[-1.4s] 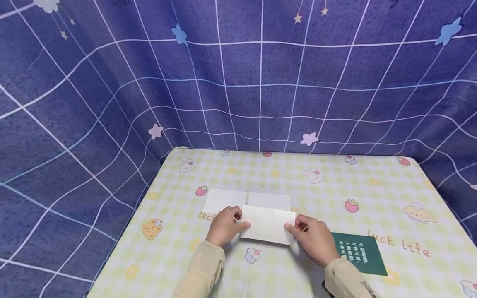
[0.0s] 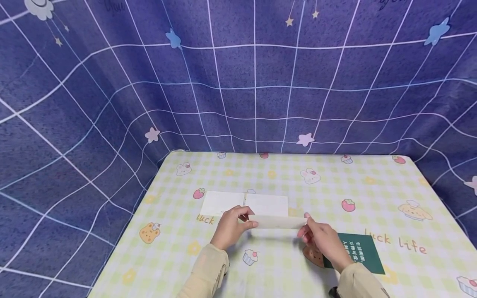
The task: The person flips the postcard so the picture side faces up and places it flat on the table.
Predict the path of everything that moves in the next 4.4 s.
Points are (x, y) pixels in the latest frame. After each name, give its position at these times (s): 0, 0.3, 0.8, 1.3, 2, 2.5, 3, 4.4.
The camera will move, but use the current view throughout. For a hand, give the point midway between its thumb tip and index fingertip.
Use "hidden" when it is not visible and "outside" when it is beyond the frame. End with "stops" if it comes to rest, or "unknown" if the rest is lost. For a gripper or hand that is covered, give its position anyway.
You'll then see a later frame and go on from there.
blue postcard with white back: (277, 222) (278, 226) (277, 226) (277, 225) (282, 228) (286, 239) (288, 245) (292, 246)
left hand: (252, 222) (249, 225) (246, 224) (252, 223) (254, 229) (258, 240) (260, 245) (262, 239)
right hand: (297, 225) (295, 230) (296, 230) (297, 230) (299, 232) (305, 244) (309, 251) (309, 247)

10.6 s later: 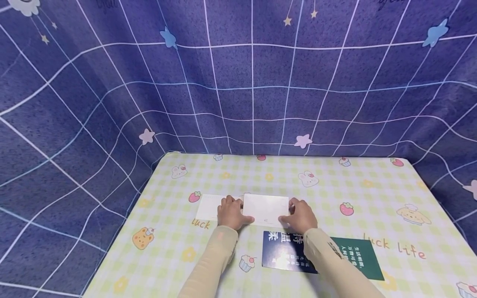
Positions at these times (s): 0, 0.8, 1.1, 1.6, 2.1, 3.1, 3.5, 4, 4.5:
dark red postcard with small text and white back: (266, 210) (267, 208) (270, 205) (272, 205) (273, 204) (278, 208) (279, 206) (286, 206) (296, 208)
left hand: (243, 214) (243, 211) (244, 208) (247, 202) (248, 203) (252, 205) (253, 204) (259, 205) (270, 207)
right hand: (280, 215) (282, 215) (285, 211) (293, 202) (290, 203) (293, 205) (293, 210) (298, 209) (308, 208)

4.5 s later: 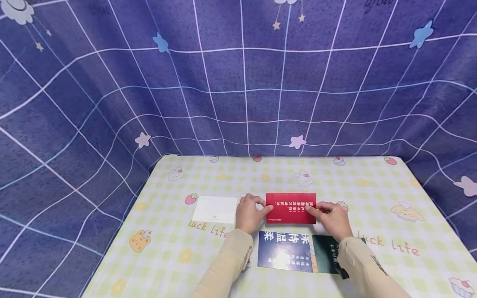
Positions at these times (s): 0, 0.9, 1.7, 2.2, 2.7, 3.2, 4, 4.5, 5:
dark red postcard with small text and white back: (291, 208) (318, 210) (338, 214) (338, 213) (335, 217) (335, 216) (329, 219) stops
left hand: (264, 208) (288, 211) (304, 216) (306, 214) (303, 218) (300, 212) (283, 203) (267, 201) (248, 202)
right hand: (303, 208) (329, 210) (350, 213) (349, 214) (348, 217) (343, 213) (320, 206) (296, 205) (276, 207)

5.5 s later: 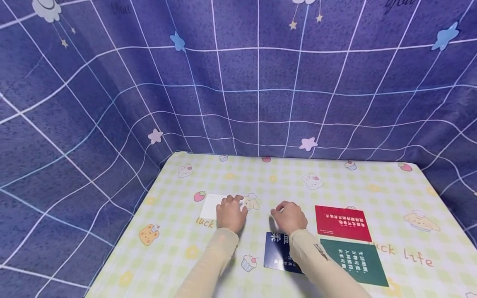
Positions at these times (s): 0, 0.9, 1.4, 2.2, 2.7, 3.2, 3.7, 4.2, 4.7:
red postcard with large text and white back: (214, 205) (214, 205) (214, 205) (223, 207) (224, 207) (228, 208) stops
left hand: (239, 202) (211, 206) (205, 211) (207, 209) (204, 207) (209, 207) stops
right hand: (270, 211) (245, 212) (237, 215) (236, 217) (237, 216) (239, 215) (240, 217) (242, 218) (245, 211)

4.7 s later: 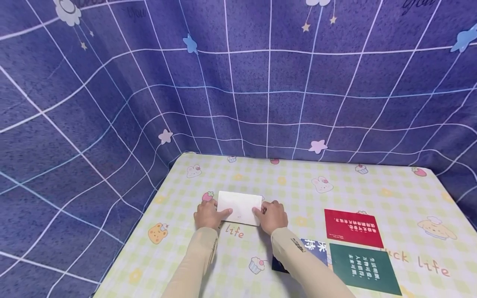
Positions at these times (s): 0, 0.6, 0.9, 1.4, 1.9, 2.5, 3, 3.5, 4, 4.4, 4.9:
red postcard with large text and white back: (239, 208) (253, 204) (260, 203) (273, 204) (285, 207) (296, 213) (304, 216) (305, 211) (304, 212) (303, 216) (306, 213)
left hand: (220, 210) (232, 205) (238, 204) (250, 206) (261, 211) (271, 214) (277, 216) (278, 214) (277, 213) (273, 209) (274, 208)
right hand: (253, 213) (267, 207) (274, 206) (289, 209) (302, 213) (313, 218) (320, 223) (332, 217) (320, 215) (324, 223) (324, 219)

